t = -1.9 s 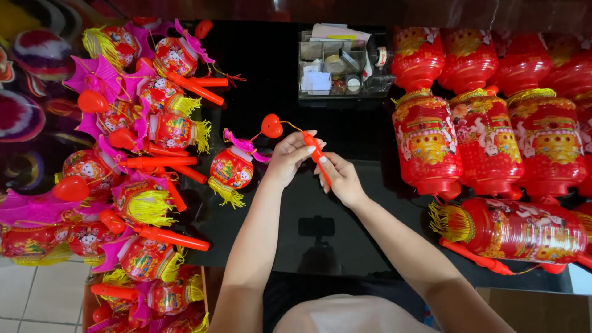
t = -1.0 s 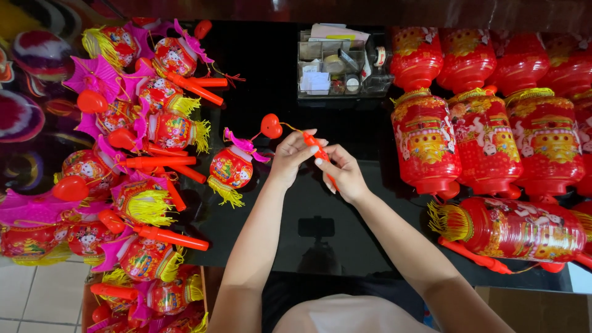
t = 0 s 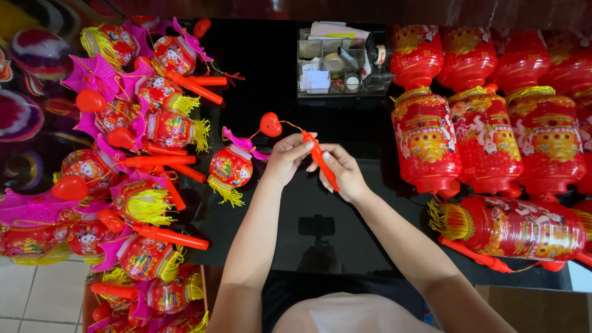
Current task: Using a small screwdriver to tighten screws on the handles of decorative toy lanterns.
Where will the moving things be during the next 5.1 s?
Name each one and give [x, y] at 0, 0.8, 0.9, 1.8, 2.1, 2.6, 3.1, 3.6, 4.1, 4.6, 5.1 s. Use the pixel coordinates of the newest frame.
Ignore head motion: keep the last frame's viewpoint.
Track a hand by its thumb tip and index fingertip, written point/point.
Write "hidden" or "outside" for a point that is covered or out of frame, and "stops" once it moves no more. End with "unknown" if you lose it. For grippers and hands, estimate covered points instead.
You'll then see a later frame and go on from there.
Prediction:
small red toy lantern with pink roof and yellow tassel: [231, 168] [232, 168] [232, 168] [230, 168] [231, 167] [233, 165] [233, 164] [237, 156] [243, 151] stops
left hand: [311, 143]/[312, 138] [315, 146]/[315, 132] [314, 146]/[313, 132] [313, 145]/[314, 132] [314, 148]/[312, 134] [319, 149]/[320, 131] [317, 150]/[318, 132] [319, 150]/[325, 131] [322, 150]/[330, 138] [324, 150]/[332, 145] [322, 151]/[331, 139]
right hand: [326, 153]/[314, 148] [315, 165]/[323, 154] [317, 162]/[320, 155] [328, 152]/[315, 149] [324, 156]/[316, 158] [331, 150]/[319, 155] [329, 150]/[322, 160] [334, 146]/[320, 160] stops

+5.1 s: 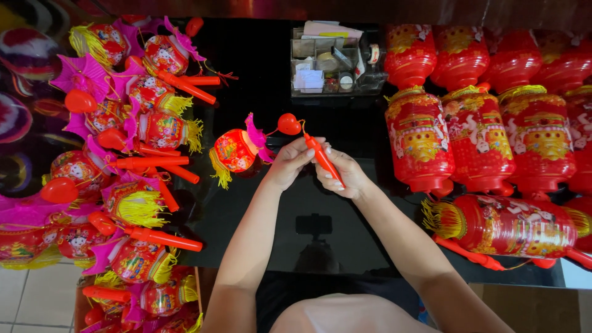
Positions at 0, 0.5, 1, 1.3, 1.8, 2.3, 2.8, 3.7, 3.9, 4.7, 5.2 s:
small red toy lantern with pink roof and yellow tassel: [235, 151] [245, 152] [269, 155] [315, 190] [314, 175] [294, 153] [304, 160] [305, 163] [304, 164] [300, 159] [309, 175]
red plastic handle tube: [329, 166] [334, 170] [337, 172] [344, 166] [350, 160] [339, 172] [335, 172] [333, 173] [333, 174] [343, 168] [342, 163]
left hand: [315, 151]/[323, 139] [312, 201]/[313, 164] [275, 157]/[265, 128] [304, 181]/[312, 155] [303, 201]/[314, 145] [274, 154]/[279, 125] [291, 168]/[288, 132] [295, 166]/[292, 131] [294, 169]/[291, 132] [307, 178]/[295, 138] [307, 191]/[299, 190]
right hand: [326, 147]/[315, 156] [328, 151]/[319, 154] [326, 156]/[320, 157] [336, 137]/[329, 149] [353, 131]/[337, 139] [339, 146]/[331, 148] [337, 147]/[328, 148] [333, 149]/[327, 149] [331, 149]/[326, 151] [330, 171]/[335, 156] [338, 191]/[348, 169]

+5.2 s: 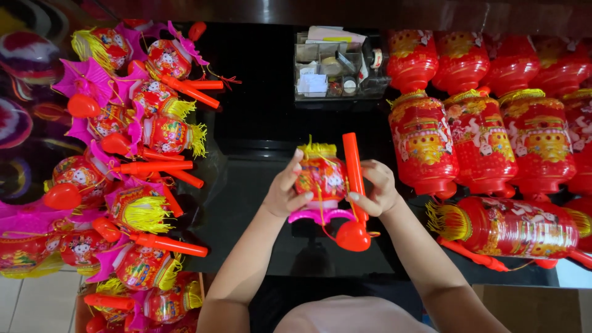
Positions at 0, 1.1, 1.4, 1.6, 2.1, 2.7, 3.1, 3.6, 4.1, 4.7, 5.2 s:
small red toy lantern with pink roof and yellow tassel: [321, 179] [299, 168] [277, 173] [275, 172] [274, 153] [262, 146] [249, 144] [247, 144] [247, 143] stops
red plastic handle tube: [353, 166] [338, 186] [344, 176] [342, 177] [346, 144] [340, 158] [336, 149] [332, 147] stops
left hand: [319, 195]/[313, 194] [303, 185]/[291, 156] [273, 176]/[269, 165] [259, 158]/[236, 135] [367, 148]/[333, 133] [329, 145]/[332, 127] [312, 133]/[316, 124] [314, 131]/[316, 127] stops
right hand: [349, 194]/[359, 173] [332, 163]/[327, 161] [336, 148]/[326, 164] [330, 156]/[322, 156] [340, 146]/[341, 132] [338, 152]/[330, 151] [345, 145]/[340, 159] [347, 143]/[340, 158] [339, 152]/[338, 165] [344, 147]/[340, 161] [343, 147]/[338, 159]

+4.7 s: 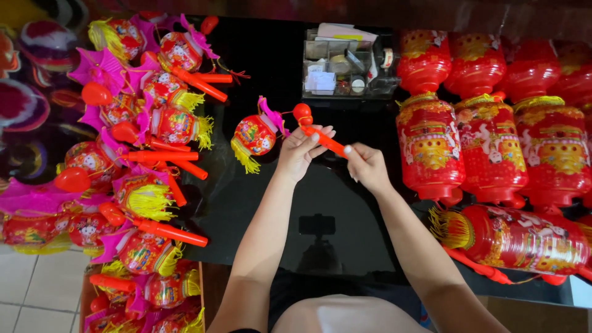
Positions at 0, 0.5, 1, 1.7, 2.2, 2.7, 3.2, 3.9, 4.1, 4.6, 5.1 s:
small red toy lantern with pink roof and yellow tassel: [255, 135] [253, 135] [252, 134] [244, 133] [244, 134] [250, 131] [260, 128] [242, 134] stops
red plastic handle tube: [334, 146] [334, 145] [334, 147] [321, 169] [325, 175] [337, 168] [359, 145] [335, 155] [336, 154] [340, 146] [347, 158]
blue and white AA battery: hidden hidden hidden hidden [311, 153] [315, 158] [323, 171] [325, 151] [327, 150] [333, 149] [338, 147]
blue and white AA battery: hidden hidden hidden hidden hidden hidden [328, 165] hidden hidden hidden [347, 144]
left hand: [320, 134]/[322, 126] [321, 131]/[319, 126] [320, 126]/[319, 127] [290, 122]/[302, 130] [302, 124]/[317, 129] [313, 128]/[327, 136] [336, 139]/[340, 152] [311, 138]/[325, 140] [317, 138]/[330, 141] [308, 130]/[321, 132] [321, 141]/[325, 132]
right hand: [347, 148]/[343, 161] [347, 147]/[342, 159] [340, 152]/[339, 146] [320, 174]/[323, 169] [320, 186]/[322, 167] [334, 171]/[335, 156] [370, 135]/[358, 135] [326, 158]/[330, 144] [328, 156]/[330, 144] [340, 152]/[348, 136] [338, 159]/[344, 143]

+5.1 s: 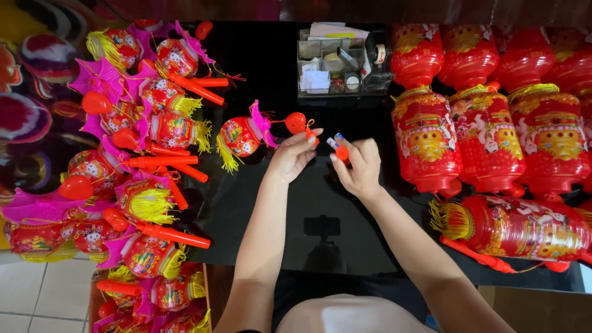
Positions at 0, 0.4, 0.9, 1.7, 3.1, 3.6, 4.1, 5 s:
red plastic handle tube: [342, 154] [327, 151] [325, 157] [327, 152] [324, 147] [326, 146] [332, 150] [329, 152]
left hand: [316, 138]/[320, 130] [304, 128]/[311, 124] [305, 129]/[308, 123] [308, 133]/[306, 122] stops
right hand: [333, 155]/[338, 139] [326, 160]/[325, 155] [323, 161]/[330, 159] [332, 159]/[332, 156] [337, 147]/[328, 157] [331, 152]/[329, 153] [327, 156]/[331, 152] [325, 158]/[332, 144]

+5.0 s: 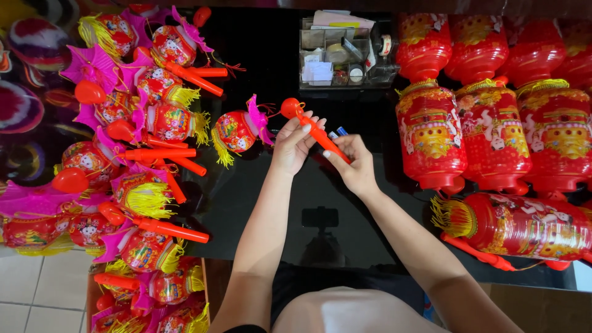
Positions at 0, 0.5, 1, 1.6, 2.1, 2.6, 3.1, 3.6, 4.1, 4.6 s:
small red toy lantern with pink roof and yellow tassel: [237, 130] [237, 131] [237, 131] [236, 134] [254, 158] [214, 313] outside outside stops
red plastic handle tube: [331, 146] [331, 147] [328, 144] [329, 152] [329, 168] [257, 235] outside outside hidden hidden
left hand: [310, 127]/[310, 112] [311, 128]/[312, 113] [313, 132]/[313, 115] [314, 138]/[313, 118] [293, 188]/[268, 169] [258, 306]/[203, 268] outside outside [167, 242]/[105, 266] [175, 257]/[122, 263]
right hand: [327, 153]/[334, 139] [326, 154]/[335, 142] [338, 144]/[331, 153] [334, 150]/[324, 157] [332, 175]/[321, 174] [262, 239]/[250, 224] outside outside [229, 230]/[222, 213] [201, 247]/[190, 212]

